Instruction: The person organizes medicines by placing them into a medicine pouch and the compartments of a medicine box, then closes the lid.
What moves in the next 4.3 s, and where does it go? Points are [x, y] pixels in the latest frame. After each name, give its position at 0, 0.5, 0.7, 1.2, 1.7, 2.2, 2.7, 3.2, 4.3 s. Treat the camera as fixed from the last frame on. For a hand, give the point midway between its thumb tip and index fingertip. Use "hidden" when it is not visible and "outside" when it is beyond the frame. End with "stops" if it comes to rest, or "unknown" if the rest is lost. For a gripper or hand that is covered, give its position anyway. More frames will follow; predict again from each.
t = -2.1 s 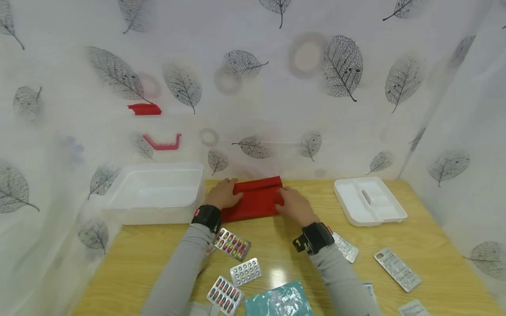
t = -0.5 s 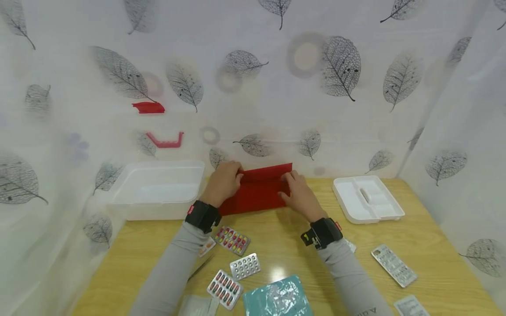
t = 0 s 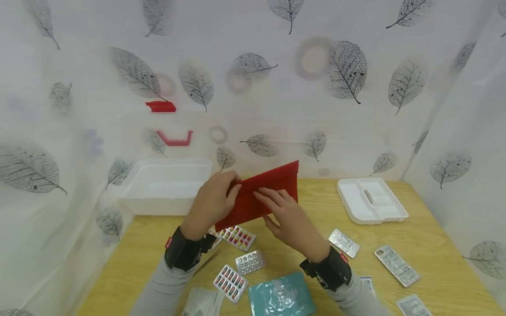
red zippered pouch: [258, 195] [249, 210] [247, 214] [237, 230] [231, 254] [232, 244] [220, 234] stops
teal packet: [281, 297] [281, 297] [281, 297] [281, 297] [281, 297] [281, 297] [281, 297] [274, 298] [245, 248]
left hand: [240, 186] [233, 199] [231, 201] [217, 213] [218, 230] [219, 221] [206, 216] stops
right hand: [258, 206] [247, 213] [248, 214] [247, 241] [244, 277] [245, 270] [274, 300] [269, 312] [257, 244]

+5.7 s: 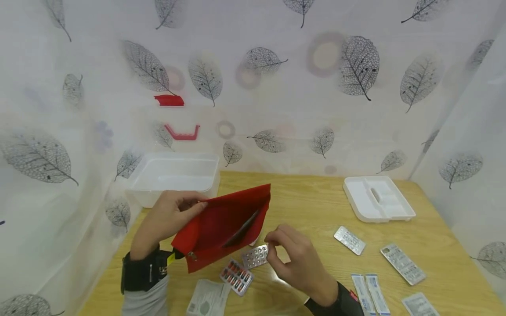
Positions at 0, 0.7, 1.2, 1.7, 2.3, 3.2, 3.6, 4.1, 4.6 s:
silver blister pack of round tablets: [256, 256] [254, 261] [257, 260] [258, 250] [233, 235] [234, 233] hidden hidden hidden
right hand: [266, 244] [260, 265] [262, 266] [260, 255] [240, 230] [235, 242] [236, 280] [230, 291] [232, 288]

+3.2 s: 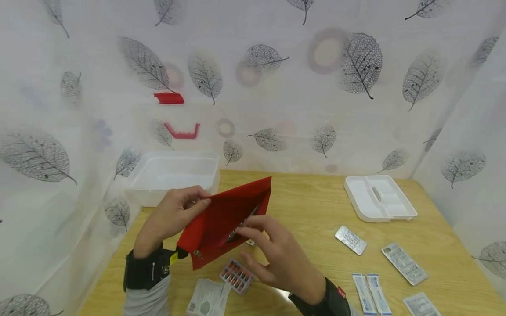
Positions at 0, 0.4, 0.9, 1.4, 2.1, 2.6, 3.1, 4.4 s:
blister pack of red capsules: [237, 276] [236, 276] [234, 276] [238, 273] [246, 265] [233, 237] [230, 242] [236, 232]
right hand: [236, 243] [236, 280] [230, 291] [233, 288] [235, 281] [240, 232] [232, 236] outside

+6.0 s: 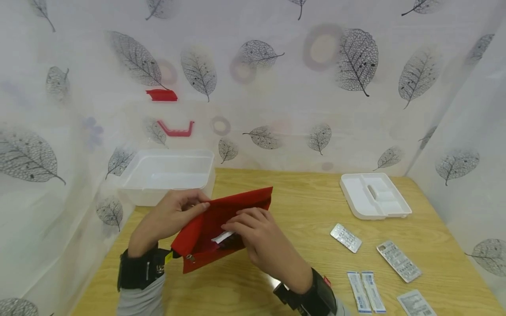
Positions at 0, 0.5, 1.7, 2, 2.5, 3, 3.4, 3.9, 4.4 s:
red zippered pouch: [221, 228] [219, 224] [212, 216] [210, 215] [208, 213] [210, 213] [212, 214] [217, 219] [220, 217]
blister pack of red capsules: [225, 244] [228, 233] [223, 221] [221, 221] [220, 217] [221, 218] [223, 219] [229, 226] hidden
white sachet: [225, 236] [226, 225] [221, 213] [219, 212] [217, 209] [220, 210] [221, 211] [226, 219] [229, 220]
blister pack of pink and yellow capsules: hidden hidden [240, 239] [239, 239] [239, 245] [243, 244] [234, 244] [220, 214] [224, 224]
left hand: [209, 208] [204, 204] [194, 199] [191, 198] [190, 197] [194, 197] [196, 198] [203, 200] [207, 200]
right hand: [231, 230] [238, 225] [240, 241] [245, 239] [246, 246] [246, 246] [244, 244] [233, 209] [229, 210]

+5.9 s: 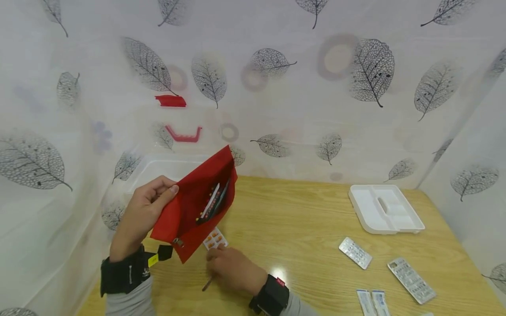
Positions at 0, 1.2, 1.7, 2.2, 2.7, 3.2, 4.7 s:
red zippered pouch: [198, 206] [215, 223] [215, 227] [198, 219] [190, 211] [191, 211] [217, 231]
white sachet: [210, 201] [225, 223] [222, 235] [212, 216] [205, 206] [206, 207] hidden
blister pack of pink and yellow capsules: [203, 215] [217, 232] [215, 241] [204, 227] [197, 219] [198, 220] hidden
thin metal tweezers: [210, 281] [226, 239] [224, 241] hidden hidden hidden hidden
small blister pack of orange pills: [214, 240] [214, 240] [214, 240] [214, 240] [211, 246] [208, 247] [222, 240]
left hand: [178, 191] [200, 207] [202, 210] [181, 201] [170, 194] [171, 194] [204, 211]
right hand: [213, 277] [229, 241] [222, 231] [245, 209] [208, 246] [212, 248] [224, 233]

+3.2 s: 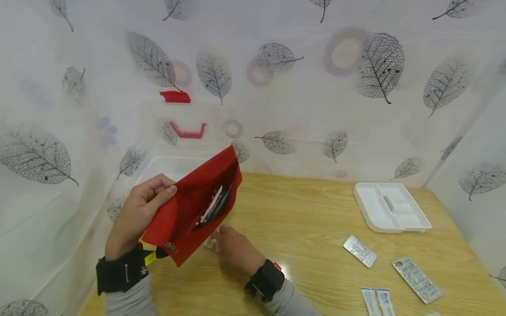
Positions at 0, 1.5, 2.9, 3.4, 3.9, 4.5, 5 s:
red zippered pouch: [196, 208] [222, 228] [234, 218] [240, 211] [245, 210] [247, 210] [252, 211]
small blister pack of orange pills: [212, 244] [228, 237] hidden hidden hidden hidden hidden
left hand: [176, 190] [209, 208] [231, 199] [235, 200] [245, 208] [240, 211] [226, 214]
right hand: [216, 245] [229, 230] [224, 239] [236, 221] [242, 214] [253, 207] [290, 191]

